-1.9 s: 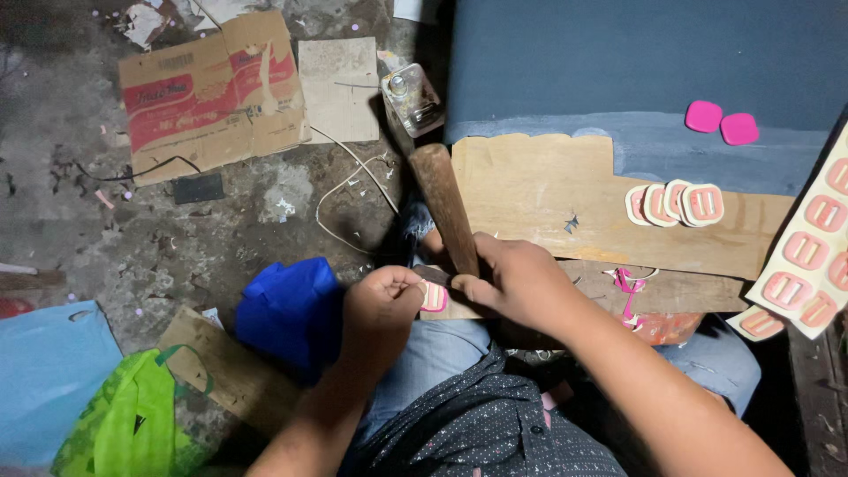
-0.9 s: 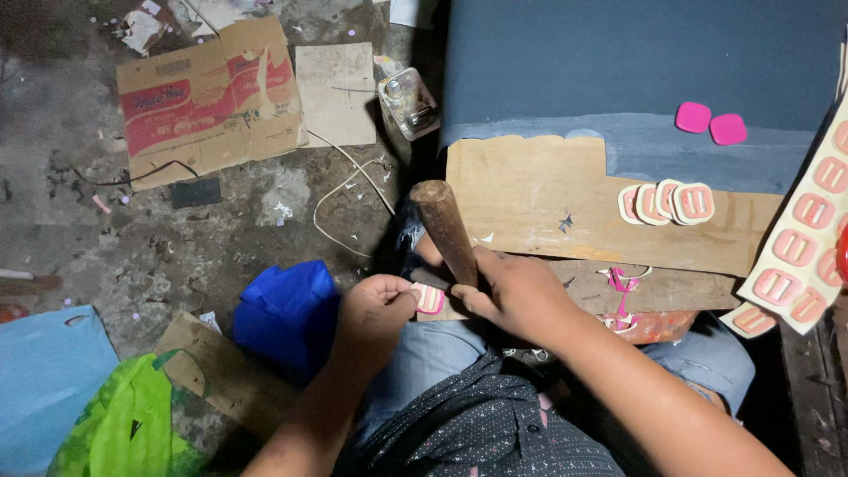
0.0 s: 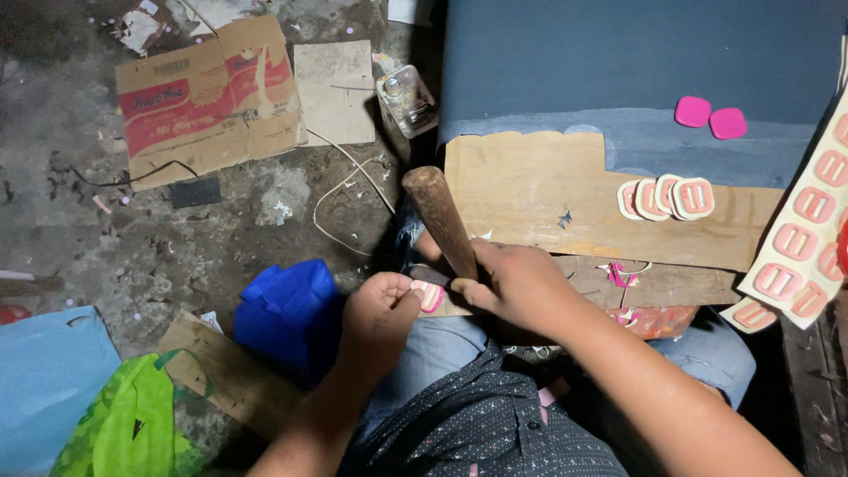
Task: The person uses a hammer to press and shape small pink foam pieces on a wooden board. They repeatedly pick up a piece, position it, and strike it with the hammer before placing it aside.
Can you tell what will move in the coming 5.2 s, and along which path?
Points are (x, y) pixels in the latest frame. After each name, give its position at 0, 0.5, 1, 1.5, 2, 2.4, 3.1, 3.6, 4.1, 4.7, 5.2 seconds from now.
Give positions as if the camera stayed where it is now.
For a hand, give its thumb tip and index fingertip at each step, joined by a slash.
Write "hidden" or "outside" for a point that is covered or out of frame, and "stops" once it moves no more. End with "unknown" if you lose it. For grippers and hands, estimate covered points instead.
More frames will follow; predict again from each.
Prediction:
wooden-handled hammer: (447, 231) (428, 235) (420, 229) (429, 220) (435, 232) (596, 268) (622, 325) (557, 318) (574, 316) (551, 299) (539, 308)
pink foam square piece: (428, 295) (430, 297) (433, 296) (431, 292) (432, 293) (434, 289) (497, 298) (494, 297) (498, 296) (498, 299) (487, 290)
left hand: (419, 293)/(422, 292) (416, 294)/(420, 294) (415, 298)/(418, 289) (432, 294)/(420, 279) (431, 293)/(420, 286) (434, 296)/(427, 281) (499, 316)/(496, 301) (499, 324)/(499, 305) (497, 325)/(495, 314) (492, 325)/(494, 307) (494, 311)/(488, 302)
right hand: (457, 290)/(465, 259) (457, 288)/(470, 260) (445, 283)/(460, 260) (449, 280)/(456, 253) (467, 286)/(472, 259) (544, 281)/(547, 259) (599, 364)/(591, 304) (543, 342)/(546, 316) (554, 334)/(555, 286) (544, 324)/(556, 294) (535, 335)/(533, 301)

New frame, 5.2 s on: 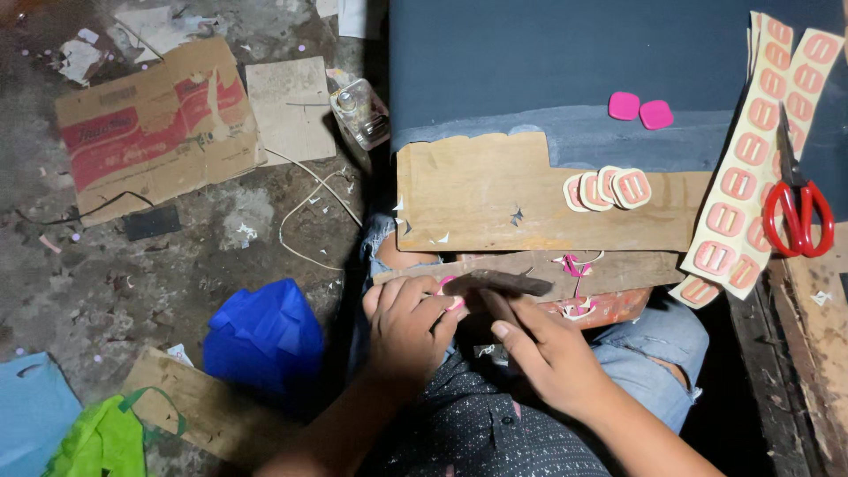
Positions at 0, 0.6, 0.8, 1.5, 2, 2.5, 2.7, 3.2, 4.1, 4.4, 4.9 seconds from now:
wooden-handled hammer: (504, 305) (535, 316) (526, 308) (520, 302) (510, 301) (513, 296) (490, 305) (488, 313) (516, 313) (547, 299) (559, 274)
left hand: (461, 313)/(453, 304) (462, 307)/(455, 282) (453, 310)/(439, 280) (457, 320)/(434, 272) (449, 317)/(440, 289) (442, 312)/(432, 303) (448, 309)/(437, 301) (456, 308)/(439, 306) (459, 327)/(442, 301) (430, 301)/(424, 277) (434, 293)/(444, 287)
right hand: (502, 332)/(497, 299) (527, 348)/(529, 296) (526, 340)/(523, 301) (517, 331)/(515, 287) (512, 330)/(516, 285) (506, 324)/(505, 280) (496, 338)/(492, 297) (493, 347)/(488, 308) (519, 345)/(508, 326) (540, 321)/(529, 302) (557, 303)/(556, 263)

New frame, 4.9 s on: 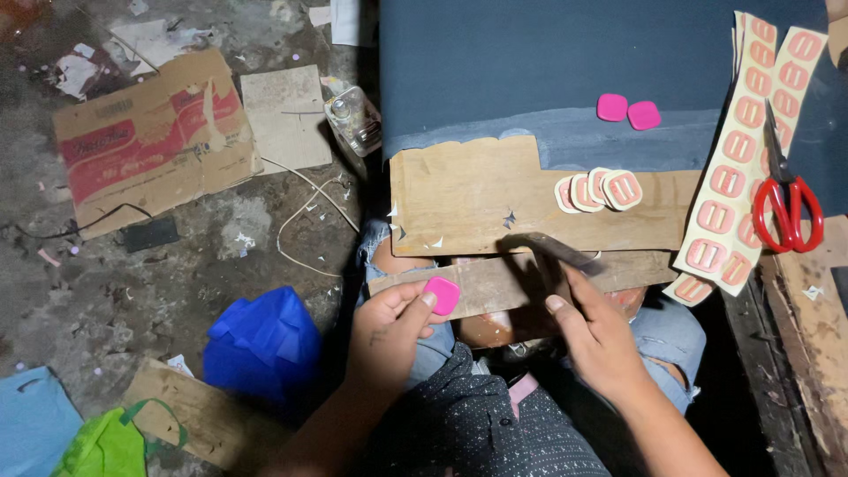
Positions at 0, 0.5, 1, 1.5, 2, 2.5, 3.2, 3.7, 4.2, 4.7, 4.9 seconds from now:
wooden-handled hammer: (553, 276) (538, 255) (561, 278) stops
pink foam square piece: (441, 295) (458, 309) (561, 213) (595, 96) stops
pink foam piece with cream backing: (623, 189) (623, 189) (623, 189) (623, 189) (623, 189) (623, 189) (624, 194) (484, 299) (485, 323) (474, 336) (489, 328)
left hand: (431, 298)/(441, 291) (446, 310)/(452, 305) (450, 314)/(450, 289) (450, 310)/(452, 293) (530, 305)/(535, 284) (425, 306)/(423, 290) (440, 303)/(440, 288) (482, 307)/(488, 295) (478, 325)/(479, 312) (479, 347)/(480, 334) (486, 336)/(482, 316)
right hand: (552, 304)/(549, 264) (539, 288)/(546, 242) (568, 216)/(563, 198) (703, 344)/(706, 336) (573, 376)/(574, 372) (648, 322)/(658, 327) (603, 203)/(620, 206) (506, 326)/(496, 295) (505, 320)/(501, 319) (486, 328)/(488, 330) (504, 320)/(505, 321)

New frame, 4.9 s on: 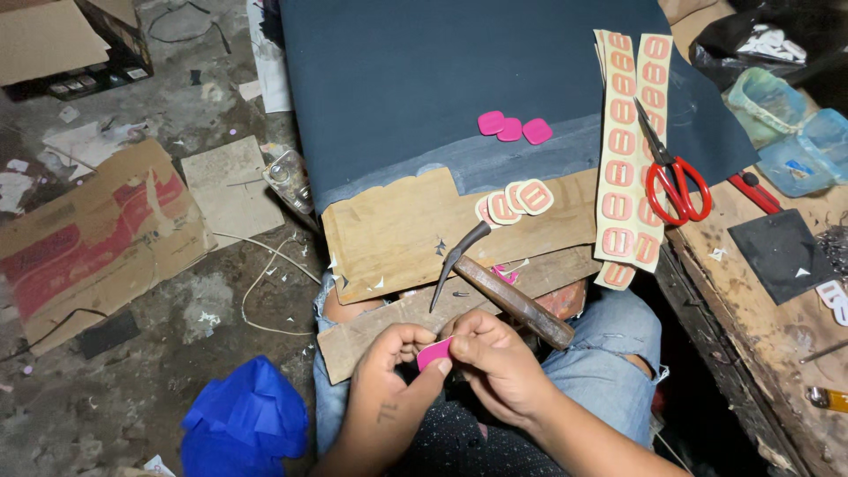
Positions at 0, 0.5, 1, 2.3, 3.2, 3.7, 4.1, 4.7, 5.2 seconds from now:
wooden-handled hammer: (500, 291) (500, 291) (500, 291) (500, 291) (507, 286) (430, 252) (318, 269) (325, 274) (331, 267)
pink foam piece with cream backing: (436, 354) (430, 360) (436, 352) (439, 350) (349, 350) stops
left hand: (445, 361)/(437, 343) (429, 369)/(434, 355) (446, 363)/(437, 331) (434, 357)/(410, 317) (347, 347)/(356, 334) (350, 344)/(355, 331) (346, 345)/(353, 337) (346, 340)/(347, 336) (340, 345)/(346, 342)
right hand: (460, 342)/(462, 342) (450, 352)/(453, 357) (459, 341)/(459, 340) (465, 334)/(458, 341) (565, 331)/(561, 291) (445, 285)/(452, 266) (367, 313)/(369, 279) (368, 323)/(371, 290) (367, 325)/(370, 291)

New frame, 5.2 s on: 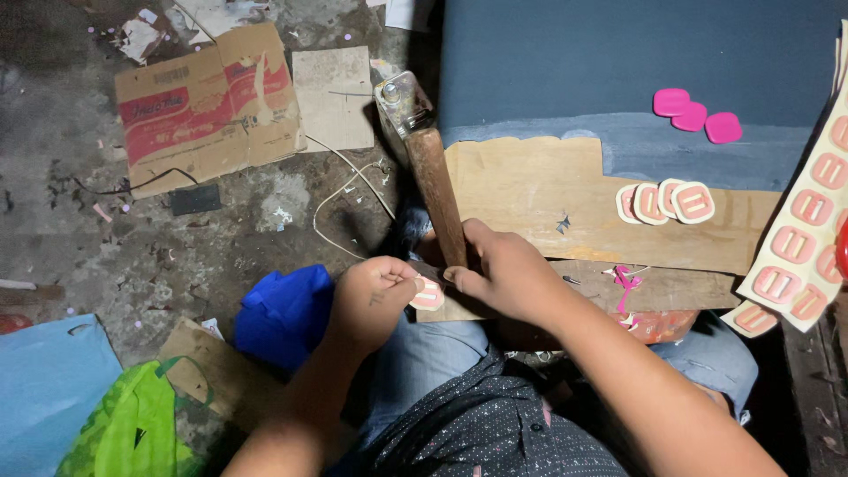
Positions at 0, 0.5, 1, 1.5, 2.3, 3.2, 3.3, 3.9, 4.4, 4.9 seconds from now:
wooden-handled hammer: (440, 208) (446, 226) (421, 207) (441, 209) (434, 210) (452, 221) (449, 224) (452, 220) (435, 224) (432, 215)
right hand: (452, 276)/(464, 244) (458, 291)/(478, 262) (444, 271)/(458, 239) (458, 280)/(467, 244) (456, 278)/(464, 243) (463, 287)/(467, 253) (462, 290)/(470, 256) (463, 283)/(459, 246) (458, 287)/(467, 254) (450, 281)/(459, 251)

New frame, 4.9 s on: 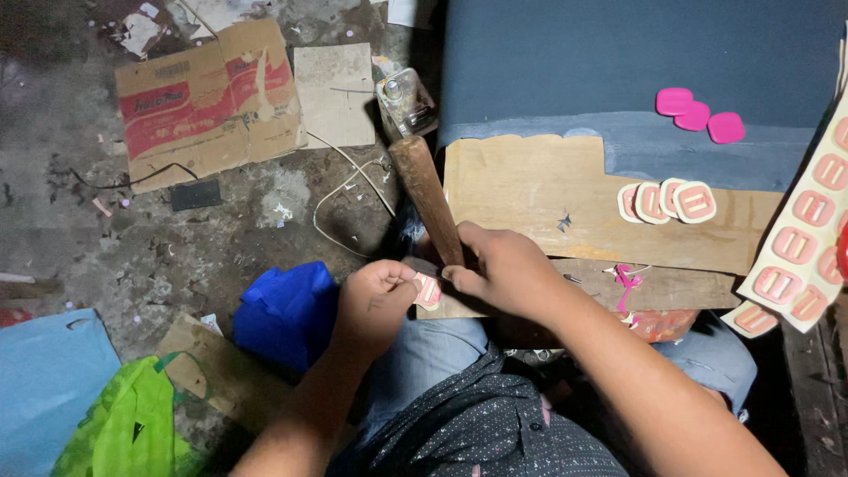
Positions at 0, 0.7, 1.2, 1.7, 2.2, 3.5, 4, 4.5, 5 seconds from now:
wooden-handled hammer: (433, 212) (433, 209) (446, 216) (454, 225) (452, 230) (424, 213) (437, 212) (454, 224) (423, 233)
right hand: (450, 278)/(460, 249) (453, 276)/(462, 246) (461, 284)/(459, 249) (465, 290)/(467, 256) (464, 293)/(471, 261) (453, 276)/(453, 250) (458, 280)/(444, 244) (462, 291)/(458, 256) (459, 289)/(468, 262)

